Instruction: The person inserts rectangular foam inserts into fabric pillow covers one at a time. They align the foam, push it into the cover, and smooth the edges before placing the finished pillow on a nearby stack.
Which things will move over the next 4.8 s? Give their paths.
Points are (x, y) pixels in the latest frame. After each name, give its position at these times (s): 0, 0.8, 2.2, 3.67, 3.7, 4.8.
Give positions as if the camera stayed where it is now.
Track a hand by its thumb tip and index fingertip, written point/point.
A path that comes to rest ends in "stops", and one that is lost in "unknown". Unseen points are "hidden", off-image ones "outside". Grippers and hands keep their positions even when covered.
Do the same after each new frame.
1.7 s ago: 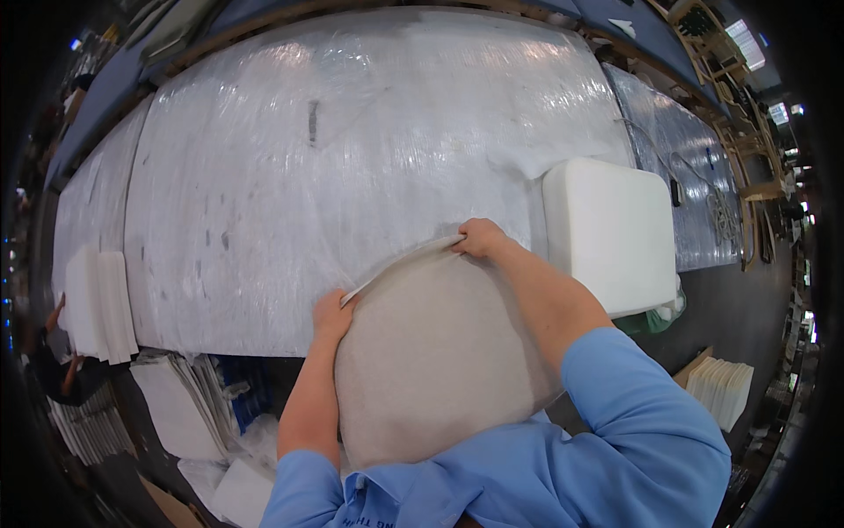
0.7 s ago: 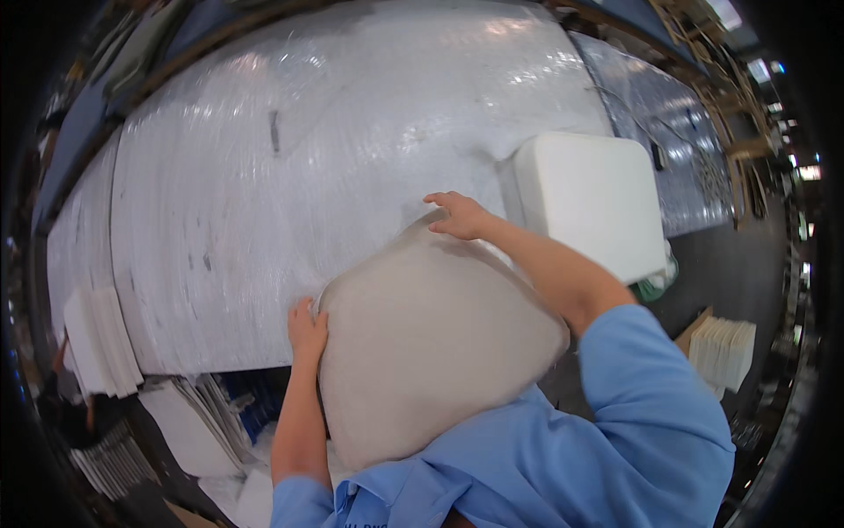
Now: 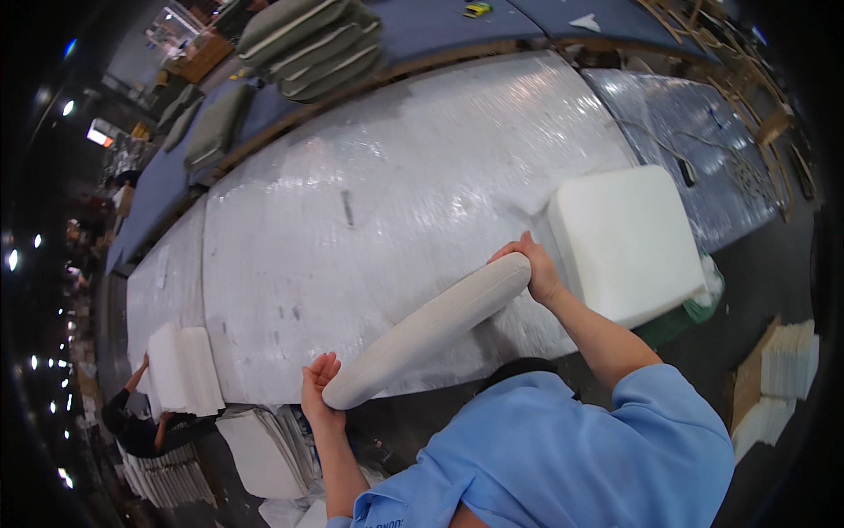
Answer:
beige fabric-covered cushion: (433, 330) (430, 298) (493, 292) (398, 326) (397, 324) (417, 326)
left hand: (306, 369)/(322, 356) (440, 307)/(421, 271) (455, 357)/(423, 316) (373, 409)/(394, 404) (379, 404)/(400, 398) (376, 283)/(366, 244)
right hand: (524, 228)/(495, 262) (462, 248)/(465, 245) (479, 307)/(481, 285) (395, 292)/(388, 302) (382, 303)/(377, 312) (376, 195)/(372, 191)

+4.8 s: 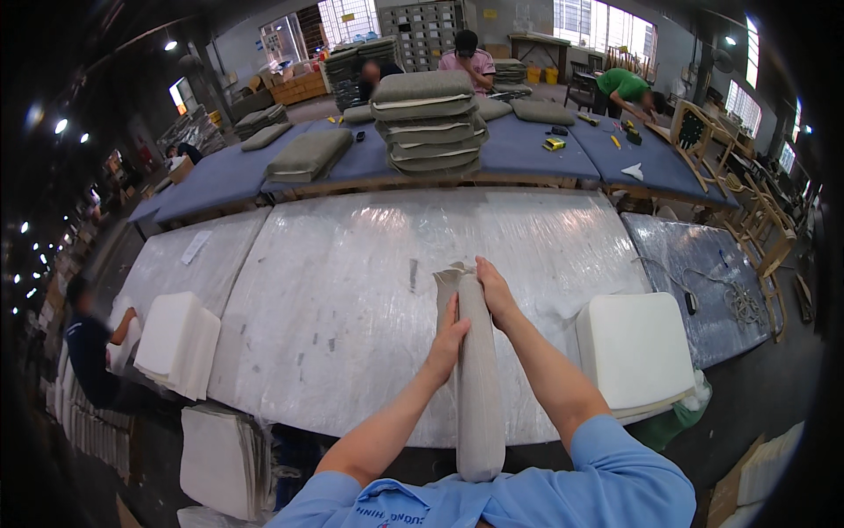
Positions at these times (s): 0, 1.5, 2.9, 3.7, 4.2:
beige fabric-covered cushion: (476, 370) (460, 357) (473, 359) (469, 358) (464, 360)
left hand: (467, 320)/(457, 294) (431, 259)/(442, 268) (442, 246)/(438, 238) (441, 241)/(459, 240) (449, 236)/(460, 245)
right hand: (480, 259)/(470, 258) (475, 252)/(470, 268) (480, 257)/(474, 240) (465, 235)/(456, 252) (471, 244)/(460, 258)

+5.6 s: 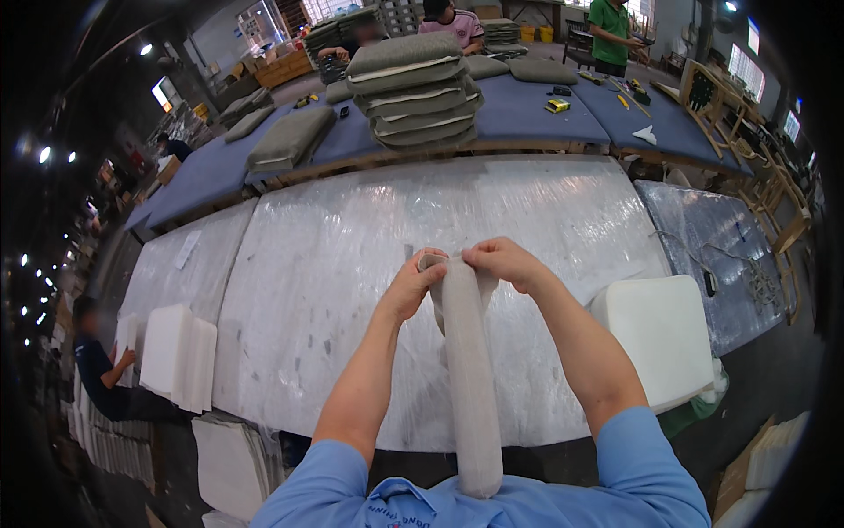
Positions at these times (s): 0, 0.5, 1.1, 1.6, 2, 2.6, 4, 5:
beige fabric-covered cushion: (471, 367) (484, 374) (490, 373) (492, 373) (484, 371) (494, 361) (483, 427) (498, 399)
left hand: (444, 264)/(447, 254) (462, 246)/(477, 250) (469, 240)/(485, 261) (482, 254)/(488, 273) (460, 261)/(473, 272) (478, 216)/(470, 242) (378, 453)/(385, 463) (465, 472)/(456, 439)
right hand: (465, 248)/(464, 261) (481, 227)/(486, 248) (480, 212)/(487, 229) (478, 219)/(484, 235) (504, 214)/(503, 217) (499, 252)/(482, 272) (580, 381)/(563, 374) (562, 407)/(556, 418)

